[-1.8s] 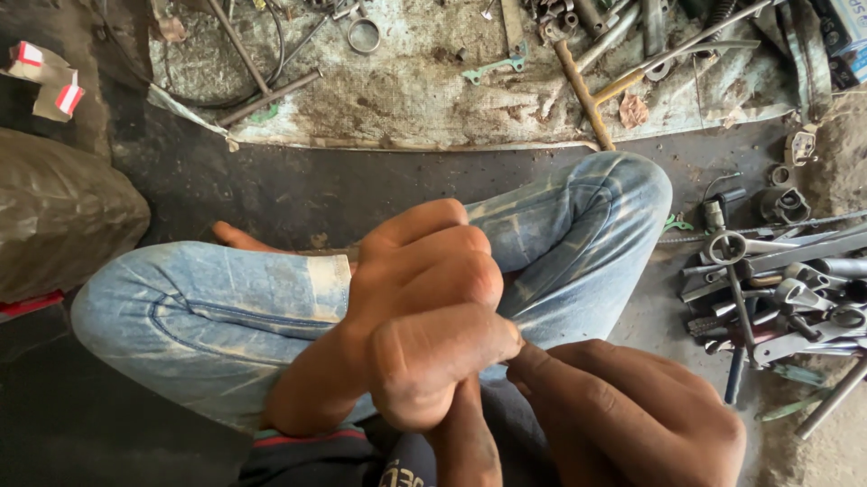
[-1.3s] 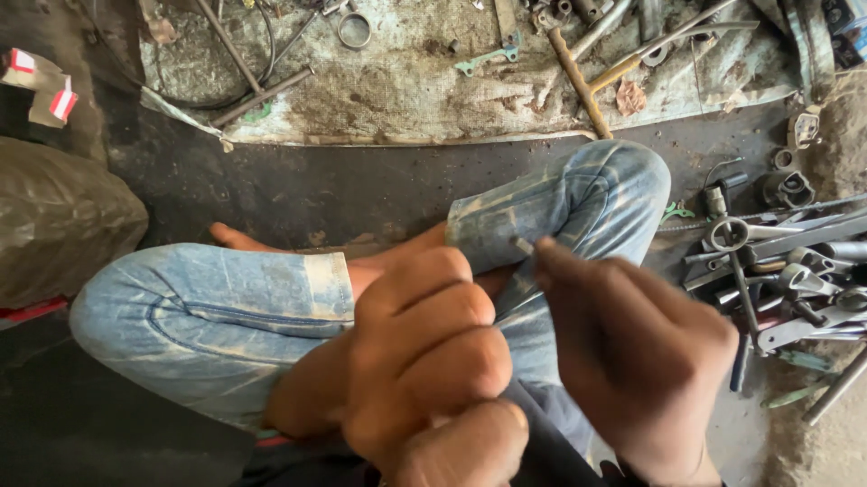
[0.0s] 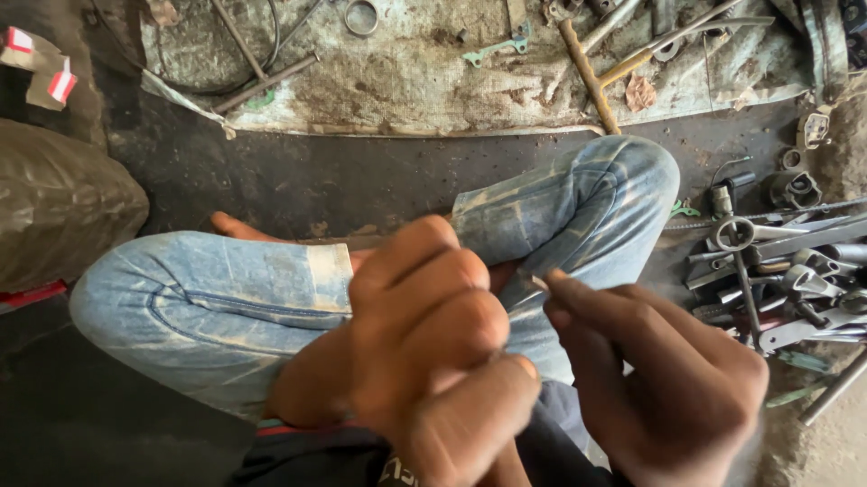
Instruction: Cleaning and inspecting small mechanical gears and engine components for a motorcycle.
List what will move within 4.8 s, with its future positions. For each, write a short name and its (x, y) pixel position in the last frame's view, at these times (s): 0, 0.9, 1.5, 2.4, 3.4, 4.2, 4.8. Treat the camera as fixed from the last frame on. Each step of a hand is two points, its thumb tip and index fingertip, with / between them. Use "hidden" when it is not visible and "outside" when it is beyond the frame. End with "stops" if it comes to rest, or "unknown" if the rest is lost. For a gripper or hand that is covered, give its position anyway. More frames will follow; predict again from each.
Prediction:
small red-handled screwdriver: (540, 283) (549, 265) (550, 281) (551, 307) hidden hidden hidden
left hand: (541, 402)/(482, 348) (557, 373)/(529, 374) (572, 347)/(543, 362) (542, 443)/(529, 331) (554, 413)/(507, 332) (555, 370)/(508, 342) (553, 400)/(510, 349)
right hand: (562, 303)/(561, 273) (573, 298)/(572, 271) (541, 409)/(546, 364) (542, 377)/(522, 325) (575, 365)/(547, 325) (574, 346)/(560, 298) (528, 376)/(534, 312)

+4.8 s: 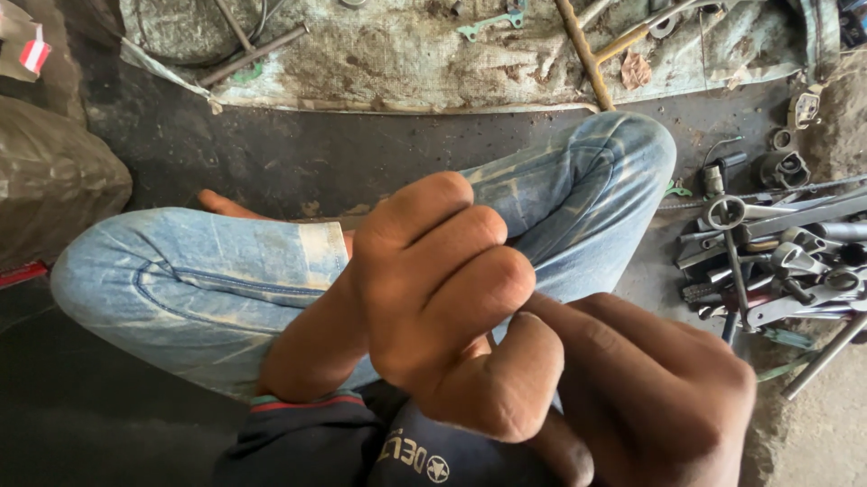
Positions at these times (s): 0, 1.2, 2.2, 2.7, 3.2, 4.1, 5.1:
small metal gear: hidden (533, 323) (579, 292) (588, 300) (604, 267) (598, 268) (598, 277)
small red-handled screwdriver: hidden (560, 304) (558, 381) hidden hidden (589, 314) (596, 315)
left hand: (560, 382)/(515, 331) (547, 388)/(512, 295) (571, 316)/(598, 274) (583, 320)/(602, 285) (589, 292)/(582, 276) (580, 276)/(576, 262) (596, 293)/(574, 280)
right hand: (528, 360)/(534, 296) (556, 308)/(511, 266) (637, 301)/(566, 267) (601, 319)/(643, 271) (599, 301)/(614, 258) (595, 334)/(624, 298) (581, 325)/(636, 296)

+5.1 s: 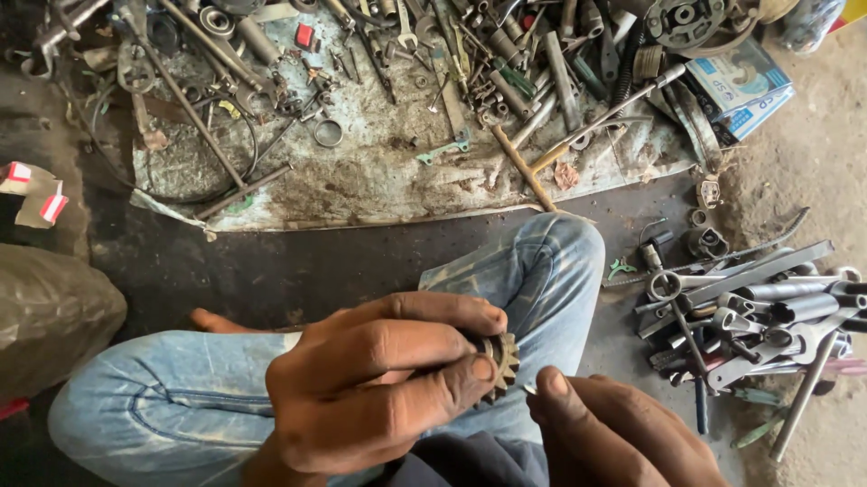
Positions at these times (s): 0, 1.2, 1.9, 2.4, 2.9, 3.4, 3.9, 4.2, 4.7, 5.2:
small metal gear: (499, 364) (492, 326) (499, 330) (495, 331) (498, 326) (497, 327) (501, 331) (498, 329) (495, 316) (491, 294)
small red-handled screwdriver: (530, 390) (524, 371) (517, 349) (506, 358) (509, 358) (509, 353) (538, 348) (526, 386) (504, 352) (503, 330)
left hand: (503, 375)/(478, 369) (493, 339)/(484, 317) (486, 347)/(488, 319) (495, 337)/(485, 321) (493, 336)/(485, 321) (499, 357)/(495, 336) (498, 332)/(483, 325) (493, 323)/(466, 326) (488, 319)/(481, 305) (488, 320)/(485, 300)
right hand: (525, 399)/(549, 370) (526, 378)/(542, 361) (531, 362)/(537, 343) (517, 365)/(526, 347) (519, 367)/(527, 347) (518, 357)/(529, 338) (538, 350)/(561, 341) (522, 383)/(548, 370) (506, 354)/(523, 345) (508, 333)/(528, 318)

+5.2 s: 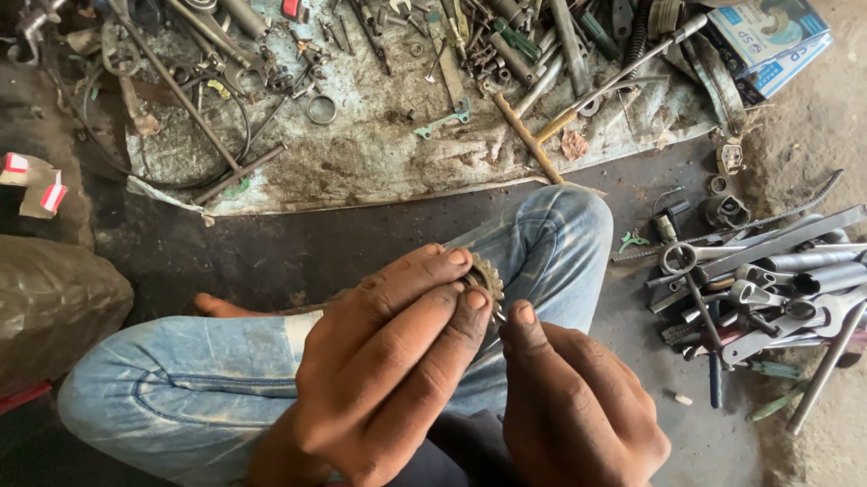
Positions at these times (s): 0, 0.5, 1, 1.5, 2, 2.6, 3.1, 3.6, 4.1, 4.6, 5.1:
small metal gear: (482, 281) (480, 281) (484, 286) (488, 285) (484, 271) (482, 270) (476, 258) (465, 251) (471, 258) (476, 258) (479, 260)
small red-handled screwdriver: (500, 317) (536, 319) (497, 321) (499, 313) (519, 301) (522, 305) (493, 289) (493, 268) (493, 309) (492, 301) (499, 305)
left hand: (480, 309)/(475, 289) (476, 287)/(466, 273) (478, 287)/(465, 282) (469, 295)/(474, 279) (476, 277)/(471, 262) (473, 276)/(468, 261) (463, 272)/(469, 256) (456, 249)/(454, 234) (451, 258)/(453, 242) (466, 264)/(460, 244) (471, 260)/(466, 242)
right hand: (506, 319)/(525, 305) (536, 322)/(555, 312) (494, 321)/(517, 314) (502, 311)/(519, 307) (517, 328)/(524, 299) (526, 302)/(542, 291) (510, 288)/(529, 278) (518, 298)/(505, 264) (508, 318)/(511, 298) (504, 317)/(511, 286) (506, 315)/(525, 285)

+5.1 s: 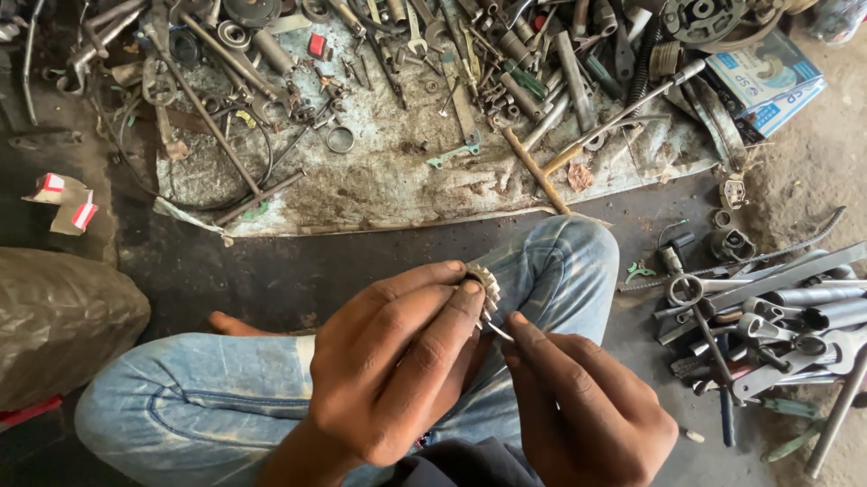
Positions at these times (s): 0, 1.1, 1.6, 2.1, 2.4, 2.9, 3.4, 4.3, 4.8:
small metal gear: (481, 289) (471, 285) (488, 292) (483, 301) (487, 301) (494, 285) (462, 280) (484, 304) (491, 309)
small red-handled screwdriver: (501, 333) (492, 321) (503, 305) (507, 339) (500, 338) (502, 304) (552, 317) (551, 302) (558, 298)
left hand: (474, 289)/(468, 273) (476, 296)/(462, 277) (478, 294)/(471, 265) (463, 293)/(454, 271) (473, 294)/(464, 278) (483, 299)/(480, 274) (462, 296)/(436, 223) (454, 327)/(469, 280) (511, 414)/(536, 349)
right hand: (508, 343)/(525, 314) (501, 327)/(515, 308) (508, 320)/(521, 300) (518, 345)/(531, 324) (509, 341)/(521, 328) (505, 330)/(514, 311) (546, 334)/(534, 318) (544, 321)/(535, 308) (546, 326)/(534, 313)

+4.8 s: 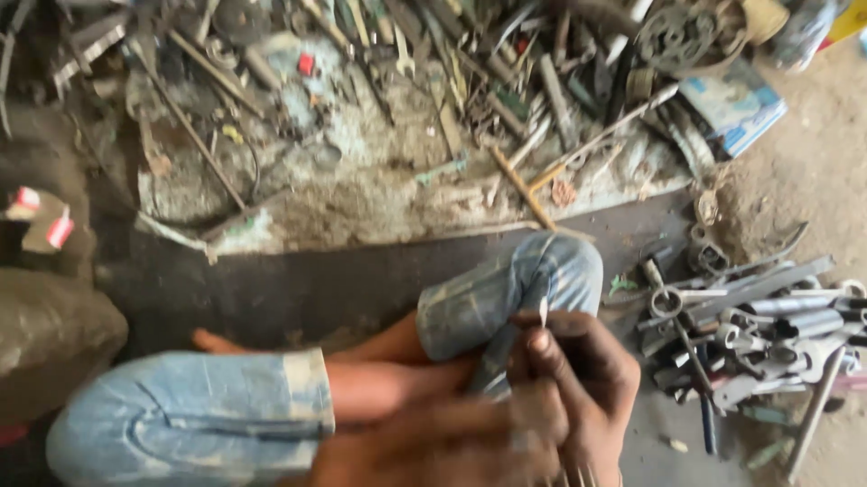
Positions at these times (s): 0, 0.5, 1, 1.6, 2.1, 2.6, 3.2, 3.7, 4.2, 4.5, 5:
small metal gear: (477, 328) (483, 333) (447, 330) (468, 330) (459, 294) (448, 312) (466, 328) (463, 319) (461, 311) (464, 312) (466, 318)
small red-handled screwdriver: (543, 315) (552, 329) (562, 318) (572, 337) (548, 335) (494, 342) (497, 313) (498, 318) (485, 336) (483, 342) (491, 358)
left hand: (496, 429)/(518, 364) (460, 332)/(479, 289) (457, 322)/(479, 290) (460, 312)/(476, 277) (427, 316)/(456, 257) (438, 351)/(456, 315) (430, 370)/(467, 336) (439, 358)/(467, 327) (442, 343)/(460, 321) (444, 345)/(464, 323) (448, 360)/(463, 348)
right hand: (533, 343)/(520, 331) (546, 347)/(537, 334) (552, 344)/(543, 338) (565, 356)/(551, 339) (555, 362)/(526, 336) (508, 372)/(497, 337) (507, 361)/(507, 319) (517, 357)/(507, 318) (503, 359)/(492, 325) (500, 363)/(487, 327) (510, 378)/(485, 357)

